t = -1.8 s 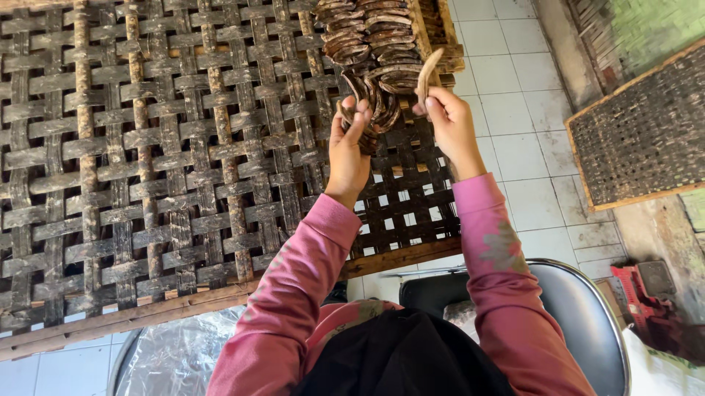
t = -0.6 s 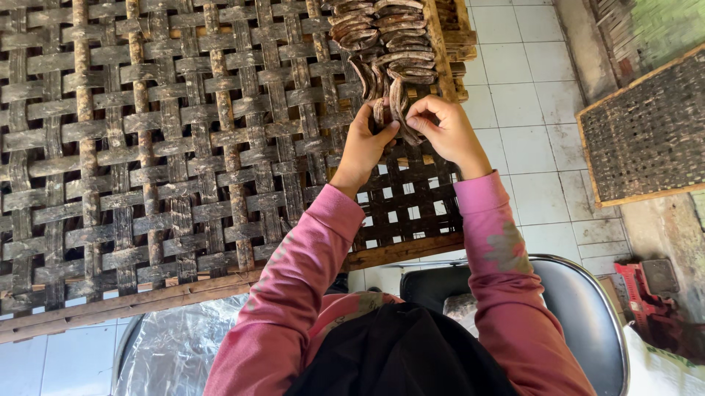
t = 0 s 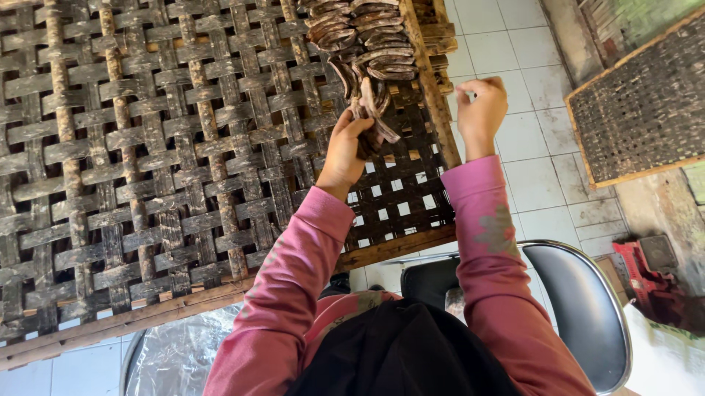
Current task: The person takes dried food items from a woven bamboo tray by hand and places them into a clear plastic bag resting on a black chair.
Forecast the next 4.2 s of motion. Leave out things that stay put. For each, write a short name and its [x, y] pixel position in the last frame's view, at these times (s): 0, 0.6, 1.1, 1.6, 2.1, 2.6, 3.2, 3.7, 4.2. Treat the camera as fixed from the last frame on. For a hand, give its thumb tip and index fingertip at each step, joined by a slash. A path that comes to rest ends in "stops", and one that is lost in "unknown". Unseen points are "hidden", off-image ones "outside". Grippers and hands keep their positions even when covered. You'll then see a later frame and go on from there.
bunch of dried banana slices: [368, 126] [369, 123] [362, 122] [345, 121] [343, 122] [354, 126] [352, 124] [357, 123] [321, 111]
left hand: [369, 119]/[369, 106] [365, 113]/[366, 98] [342, 99]/[359, 96] [329, 99]/[332, 92] [327, 102]/[329, 95] [335, 101]/[344, 96] [330, 101]/[340, 93] [328, 99]/[346, 93] [302, 88]/[305, 86]
right hand: [462, 91]/[461, 86] [456, 80]/[465, 62] [377, 113]/[374, 93] [392, 109]/[383, 98] [394, 117]/[382, 110] [379, 107]/[384, 98] [384, 122]/[385, 110] [373, 100]/[368, 91] [349, 85]/[381, 79]

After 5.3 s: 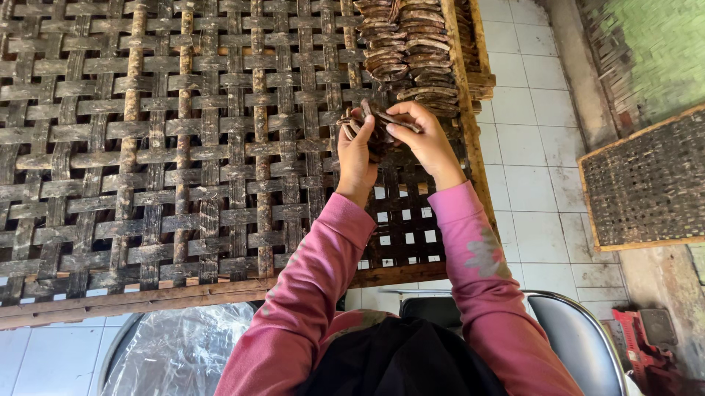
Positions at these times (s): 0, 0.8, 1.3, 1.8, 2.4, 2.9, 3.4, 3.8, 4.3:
bunch of dried banana slices: [367, 131] [366, 126] [377, 131] [378, 132] [383, 135] [371, 139] stops
left hand: [368, 118]/[363, 110] [389, 129]/[378, 114] [400, 136]/[388, 120] [401, 136]/[390, 121] [404, 140]/[392, 124] [374, 125]/[368, 115] [371, 123]/[364, 113] [367, 121]/[367, 114] [363, 119]/[365, 108]
right hand: [389, 128]/[390, 115] [401, 130]/[409, 104] [409, 121]/[412, 117] [409, 124]/[412, 119] [423, 114]/[426, 111] [498, 129]/[502, 125] [420, 133]/[423, 126] [383, 134]/[383, 130] [406, 135]/[413, 126]

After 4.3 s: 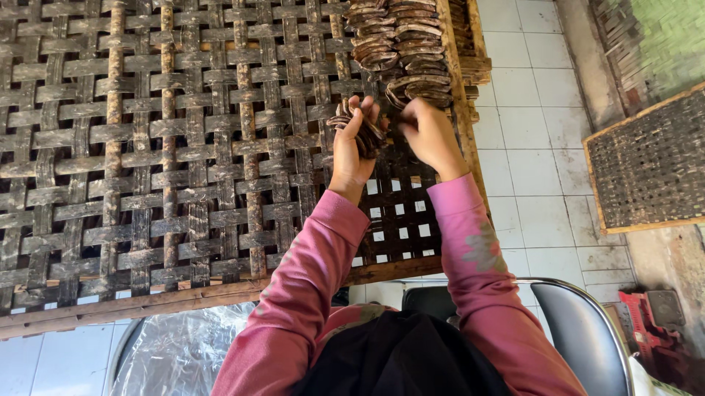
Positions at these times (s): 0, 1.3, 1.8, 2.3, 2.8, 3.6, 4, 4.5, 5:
bunch of dried banana slices: [359, 129] [356, 132] [360, 128] [366, 131] [369, 129] [368, 131] [364, 128] [374, 130] [360, 129]
left hand: [354, 110]/[356, 98] [339, 107]/[359, 104] [331, 106]/[355, 96] [344, 106]/[369, 99] [349, 109]/[368, 93] [363, 110]/[369, 92] [362, 112]/[364, 91] [387, 124]/[385, 102] [365, 117]/[368, 91]
right hand: [399, 125]/[405, 115] [372, 114]/[365, 115] [425, 108]/[428, 91] [399, 109]/[406, 97] [385, 117]/[382, 105] [379, 117]/[386, 114] [386, 114]/[391, 113] [392, 108]/[393, 108] [417, 94]/[409, 91]

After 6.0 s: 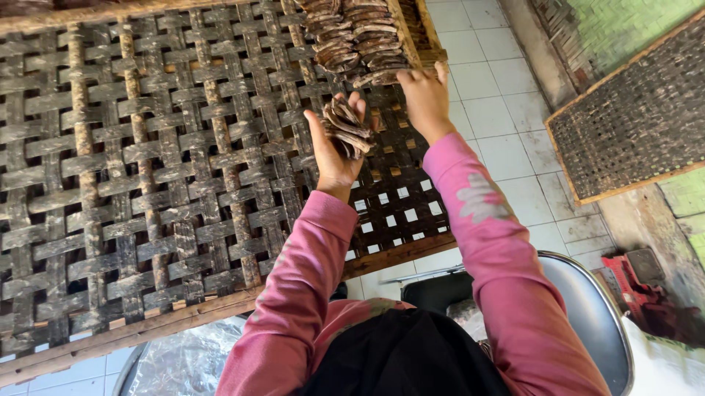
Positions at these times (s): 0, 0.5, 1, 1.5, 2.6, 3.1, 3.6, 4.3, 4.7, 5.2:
bunch of dried banana slices: [347, 125] [346, 130] [393, 145] [532, 290] [446, 343] hidden hidden hidden hidden hidden
clear plastic bag: [468, 319] [468, 319] [468, 319] [468, 319] [462, 341] [466, 332] [472, 389] [463, 368] [463, 368] hidden
left hand: [304, 113]/[340, 95] [300, 124]/[344, 99] [387, 121]/[401, 118] [531, 260]/[534, 255] [441, 387]/[419, 374] [439, 384]/[419, 373] [413, 390]/[398, 371] unknown
right hand: [417, 90]/[402, 76] [400, 90]/[393, 82] [426, 152]/[417, 146] [549, 280]/[560, 259] [444, 351]/[448, 337] [448, 324]/[461, 331] [461, 312]/[470, 312] [491, 303]/[495, 300] [455, 233]/[454, 222] [304, 114]/[299, 112]

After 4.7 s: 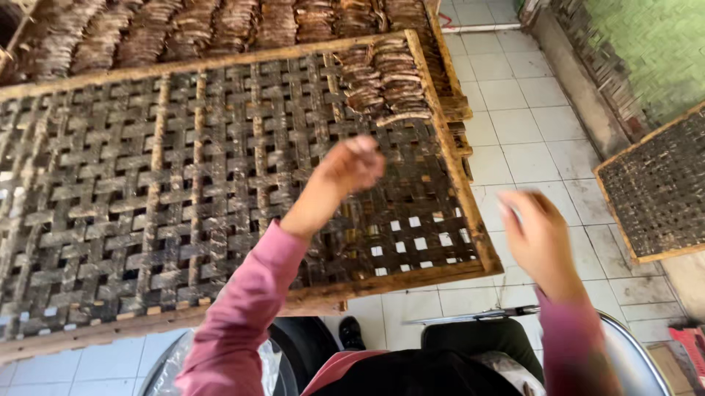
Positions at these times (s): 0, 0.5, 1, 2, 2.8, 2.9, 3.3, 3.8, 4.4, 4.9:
bunch of dried banana slices: hidden hidden [359, 114] [349, 130] [348, 136] stops
left hand: [361, 175]/[370, 159] [338, 137]/[341, 130] [368, 125]/[363, 110] [317, 114]/[352, 110] [349, 122]/[348, 117] stops
right hand: [500, 212]/[499, 203] [371, 125]/[367, 124] [364, 104]/[364, 99] [349, 106]/[349, 102] [402, 118]/[397, 110] [402, 116]/[395, 110] [400, 115]/[397, 110] [397, 110]/[396, 106] [398, 113]/[392, 109] [409, 99]/[409, 98]

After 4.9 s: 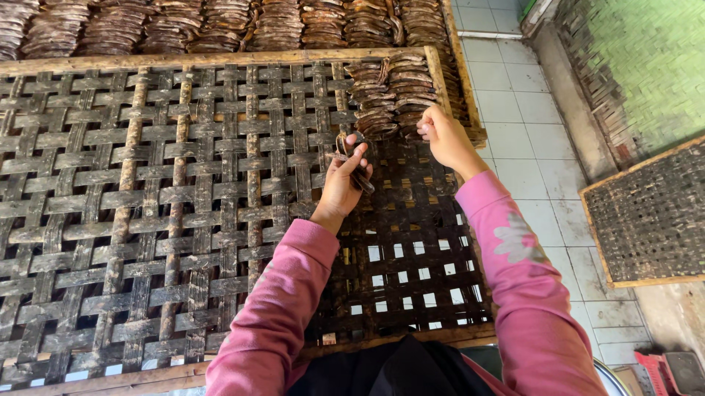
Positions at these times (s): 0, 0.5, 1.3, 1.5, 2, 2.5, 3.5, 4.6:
left hand: [356, 152]/[354, 139] [354, 150]/[354, 139] [339, 145]/[352, 131] [327, 145]/[354, 133] [309, 148]/[345, 134] [345, 153]/[344, 134] [330, 145]/[351, 134] [331, 146]/[351, 134]
right hand: [424, 125]/[425, 123] [455, 123]/[454, 121] [420, 137]/[417, 133] [392, 139]/[392, 131] [351, 165]/[356, 157] [357, 152]/[359, 148] [382, 127]/[376, 123] [369, 143]/[361, 148]

